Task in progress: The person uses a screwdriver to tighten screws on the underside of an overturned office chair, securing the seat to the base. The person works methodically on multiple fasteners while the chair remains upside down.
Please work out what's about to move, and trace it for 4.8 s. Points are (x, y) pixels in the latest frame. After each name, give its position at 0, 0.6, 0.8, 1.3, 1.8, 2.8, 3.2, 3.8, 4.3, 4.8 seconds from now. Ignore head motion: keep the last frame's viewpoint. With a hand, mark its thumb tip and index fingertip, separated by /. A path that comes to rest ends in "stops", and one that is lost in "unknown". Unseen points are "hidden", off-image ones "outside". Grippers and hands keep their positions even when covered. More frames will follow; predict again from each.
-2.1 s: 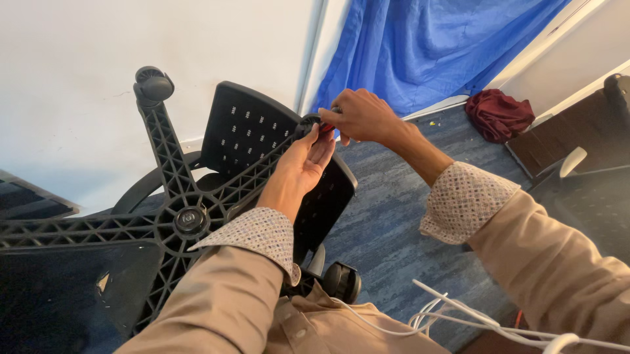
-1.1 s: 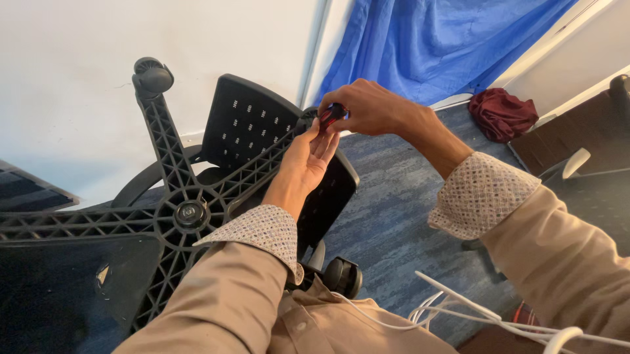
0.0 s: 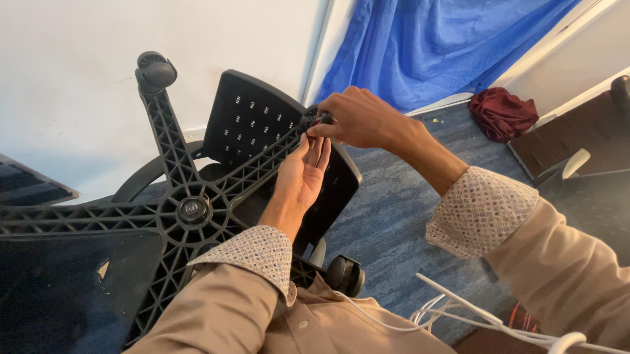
left hand: (303, 136)/(311, 134) (305, 132)/(314, 132) (303, 127)/(314, 134) (306, 127)/(316, 132) (307, 124)/(316, 132) (304, 132)/(311, 133) (302, 137)/(310, 133) (304, 134)/(310, 133) (302, 132)/(308, 133) (300, 131)/(311, 131)
right hand: (314, 133)/(326, 134) (321, 113)/(339, 132) (316, 135)/(318, 126) (317, 135)/(320, 123) (312, 119)/(329, 126) (320, 115)/(336, 133) (319, 131)/(326, 129) (318, 123)/(334, 132) (318, 126)/(324, 125) (320, 130)/(322, 122)

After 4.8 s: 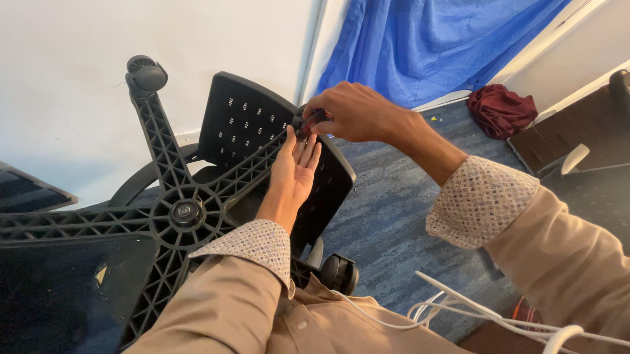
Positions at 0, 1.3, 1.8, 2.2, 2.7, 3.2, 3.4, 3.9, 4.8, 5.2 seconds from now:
red and black screwdriver: (307, 128) (310, 125) (311, 125) (308, 127) (309, 125) (311, 128) (313, 125) (310, 126) (317, 125) (320, 111)
left hand: (293, 131)/(304, 131) (298, 128)/(306, 125) (297, 136)/(304, 132) (294, 129)/(305, 134) (296, 130)/(306, 134) (296, 127)/(307, 134) (296, 127)/(305, 130) (293, 123)/(305, 132) (333, 131)/(314, 113) (327, 122)/(324, 110)
right hand: (312, 129)/(314, 120) (302, 122)/(323, 131) (312, 124)/(326, 128) (305, 133)/(302, 116) (302, 130)/(312, 117) (307, 118)/(325, 120) (317, 129)/(317, 121) (309, 131)/(311, 120) (315, 110)/(326, 124) (323, 106)/(323, 83)

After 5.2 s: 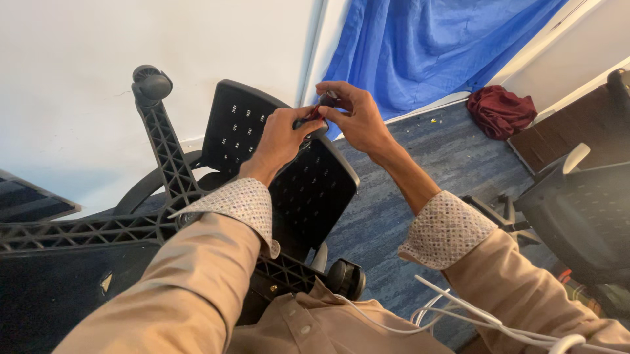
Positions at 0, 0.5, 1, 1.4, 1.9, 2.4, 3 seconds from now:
red and black screwdriver: (317, 113) (314, 109) (319, 81) (310, 92) (302, 99) stops
left hand: (324, 124)/(321, 112) (317, 120)/(311, 109) (327, 88)/(324, 74) (314, 103)/(313, 88) (310, 109)/(304, 97) (308, 110)/(302, 98) (305, 109)/(297, 94)
right hand: (320, 108)/(319, 86) (314, 106)/(325, 88) (328, 63)/(335, 39) (313, 82)/(322, 59) (302, 92)/(304, 64) (298, 91)/(296, 64) (295, 94)/(296, 70)

